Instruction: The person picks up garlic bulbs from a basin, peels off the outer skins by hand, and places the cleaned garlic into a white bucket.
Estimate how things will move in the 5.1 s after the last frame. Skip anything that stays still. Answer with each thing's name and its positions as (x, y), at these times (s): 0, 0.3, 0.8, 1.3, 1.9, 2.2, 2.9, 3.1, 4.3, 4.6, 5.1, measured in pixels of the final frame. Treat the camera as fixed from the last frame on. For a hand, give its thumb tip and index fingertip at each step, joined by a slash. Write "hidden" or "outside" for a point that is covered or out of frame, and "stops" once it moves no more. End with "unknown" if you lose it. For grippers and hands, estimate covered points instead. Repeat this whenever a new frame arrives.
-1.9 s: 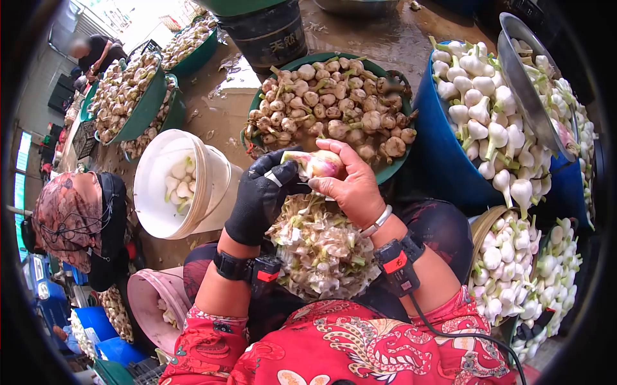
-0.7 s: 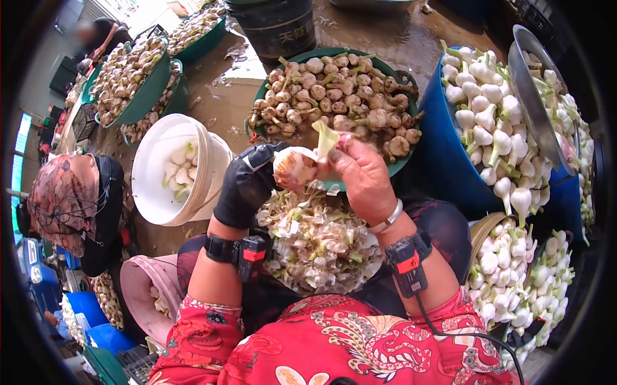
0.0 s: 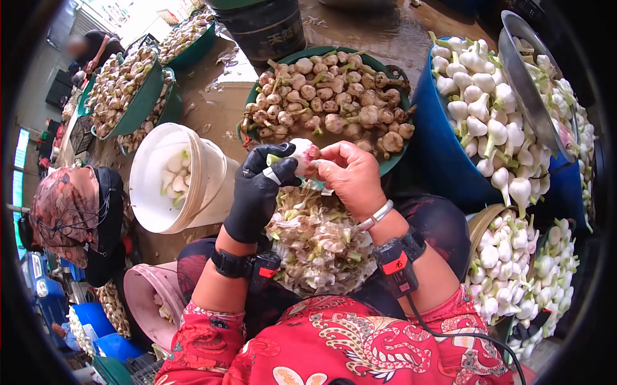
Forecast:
pink-tinged garlic bulb: (303, 158) (305, 160) (309, 154) (306, 154) (300, 170) hidden hidden hidden hidden hidden hidden
garlic bulb with green stem: hidden hidden hidden hidden hidden hidden hidden (305, 127) (322, 161) (312, 184) (309, 179)
left hand: (288, 162)/(287, 151) (312, 185)/(304, 169) (299, 171)/(295, 156) (293, 165)/(292, 155) (272, 186)/(273, 174) (182, 160)/(183, 154) (292, 119)/(293, 110) (294, 120)/(300, 112) (293, 155)/(299, 146) (287, 176)/(292, 165) (292, 174)/(295, 161)
right hand: (315, 164)/(319, 160) (324, 162)/(321, 160) (331, 159)/(325, 157) (323, 165)/(326, 162) (333, 180)/(336, 181) (328, 159)/(339, 174) (334, 149)/(334, 150) (319, 156)/(332, 121) (312, 172)/(316, 143) (312, 176)/(298, 176) (310, 167)/(301, 160)

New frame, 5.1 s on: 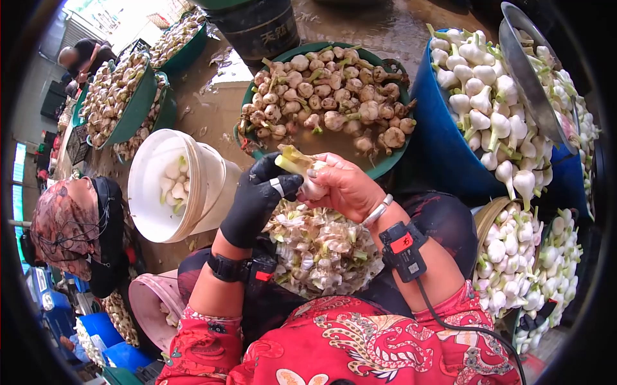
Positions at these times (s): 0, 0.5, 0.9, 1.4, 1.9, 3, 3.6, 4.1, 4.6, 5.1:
garlic bulb with green stem: (313, 183) (291, 185) (279, 160) (301, 171) (300, 183) hidden hidden hidden hidden hidden
garlic bulb with green stem: hidden hidden hidden hidden hidden hidden (324, 151) (323, 165) (311, 194) (320, 179)
left hand: (296, 178)/(298, 164) (282, 174)/(286, 166) (257, 155)/(264, 146) (291, 170)/(291, 155) (290, 177)/(294, 165) (317, 138)/(316, 124) (295, 125)/(306, 124) (296, 161)/(303, 161) (293, 166)/(297, 157) (298, 171)/(304, 160)
right hand: (314, 171)/(304, 163) (307, 184)/(306, 165) (312, 228)/(303, 212) (310, 180)/(309, 162) (317, 186)/(320, 181) (320, 181)/(318, 176) (313, 169)/(323, 130) (313, 181)/(319, 146) (318, 173)/(306, 185) (321, 159)/(318, 159)

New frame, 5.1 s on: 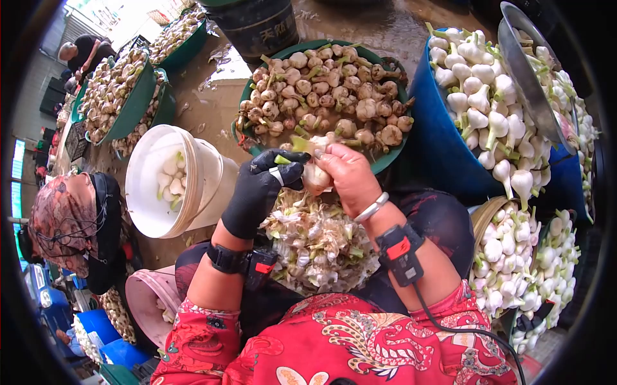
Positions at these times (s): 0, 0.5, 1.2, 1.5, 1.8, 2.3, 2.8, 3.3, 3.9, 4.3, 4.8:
garlic bulb with green stem: (315, 175) (296, 161) (301, 171) (299, 169) (278, 146) (251, 190) (147, 214) (229, 196) hidden hidden hidden
large pinkish garlic bulb with long stem: hidden hidden hidden hidden hidden hidden hidden hidden (321, 163) (321, 163) (313, 152)
left hand: (293, 167)/(299, 156) (273, 157)/(282, 144) (287, 161)/(295, 154) (293, 175)/(291, 154) (275, 160)/(271, 137) (228, 199)/(232, 181) (131, 238)/(140, 221) (202, 209)/(219, 197) (121, 250)/(123, 243) (308, 167)/(311, 155) (281, 161)/(285, 147)
right hand: (317, 155)/(314, 155) (320, 181)/(313, 168) (321, 158)/(326, 158) (315, 162)/(315, 151) (307, 188)/(307, 183) (270, 203)/(269, 174) (259, 216)/(257, 205) (272, 175)/(281, 180) (329, 156)/(334, 154) (358, 133)/(359, 109) (312, 170)/(307, 126)

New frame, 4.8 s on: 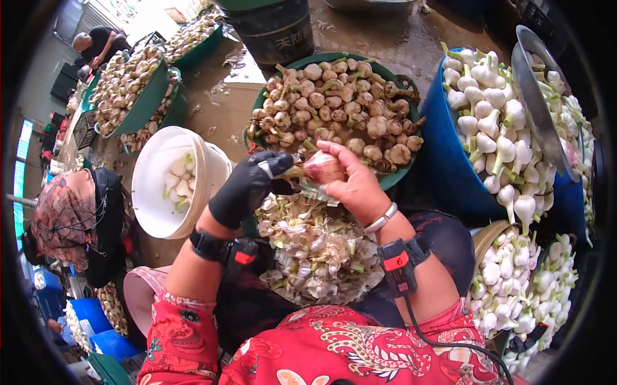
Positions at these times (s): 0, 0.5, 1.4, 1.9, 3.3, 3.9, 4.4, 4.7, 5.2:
large pinkish garlic bulb with long stem: (323, 167) (316, 176) (326, 190) (288, 168) (316, 183) (318, 197) (316, 202) (287, 185) (296, 177)
left hand: (293, 178)/(297, 163) (282, 173)/(293, 168) (290, 200)/(296, 188) (263, 166)/(269, 153) (282, 183)/(288, 180) (287, 191)/(291, 186) (296, 200)/(301, 187) (264, 183)/(271, 180) (261, 179)/(266, 167)
right hand: (323, 188)/(320, 144) (314, 176)/(310, 156) (338, 177)/(315, 180) (314, 238)/(309, 232) (310, 206)/(314, 166) (325, 189)/(311, 179) (321, 188)/(303, 187) (341, 163)/(329, 155) (313, 197)/(324, 196)

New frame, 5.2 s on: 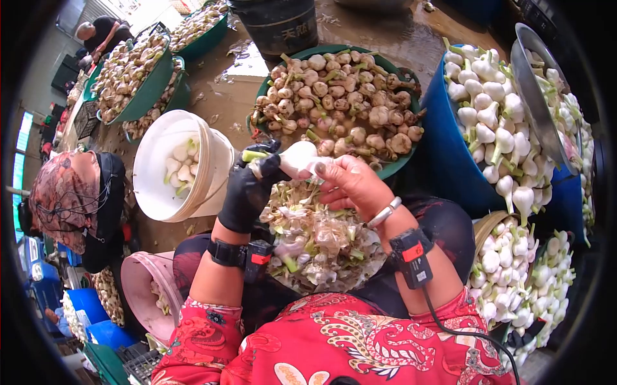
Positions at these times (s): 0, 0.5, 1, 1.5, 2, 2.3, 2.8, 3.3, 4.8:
large pinkish garlic bulb with long stem: (299, 160) (266, 148) hidden hidden hidden hidden hidden hidden hidden
small garlic bulb: hidden hidden hidden (318, 140) (318, 167) (321, 166) (313, 198) (327, 181) (319, 173)
left hand: (267, 155)/(271, 145) (230, 148)/(244, 141) (291, 151)/(290, 147) (307, 133)/(310, 132) (295, 164)/(305, 156) (302, 166)/(311, 156) (290, 180)/(305, 171) (302, 180)/(310, 180) (306, 178)/(315, 161)
right hand: (318, 173)/(327, 175) (376, 137)/(375, 120) (332, 175)/(326, 178) (333, 160)/(345, 126) (315, 178)/(317, 150) (319, 173)/(320, 149) (316, 183)/(311, 198) (320, 187)/(316, 177) (331, 179)/(330, 170)

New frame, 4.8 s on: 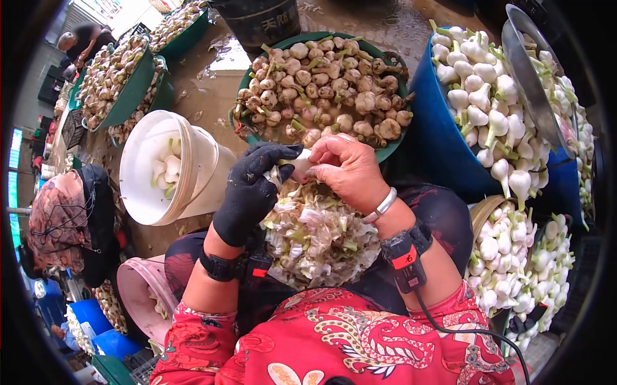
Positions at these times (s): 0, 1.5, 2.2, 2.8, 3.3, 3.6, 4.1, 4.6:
garlic bulb with short stem: hidden hidden hidden (307, 145) (307, 158) (304, 191) (308, 180) (274, 149)
left hand: (289, 172)/(296, 153) (283, 160)/(282, 152) (260, 141)/(264, 133) (298, 133)/(299, 142) (282, 158)/(288, 157) (284, 168)/(288, 154) (289, 165)/(295, 158) (256, 157)/(264, 142)
right hand: (316, 171)/(314, 162) (313, 186)/(315, 183) (309, 228)/(306, 227) (324, 177)/(326, 135) (301, 172)/(301, 136) (306, 168)/(293, 191) (313, 157)/(305, 154) (317, 205)/(311, 195)

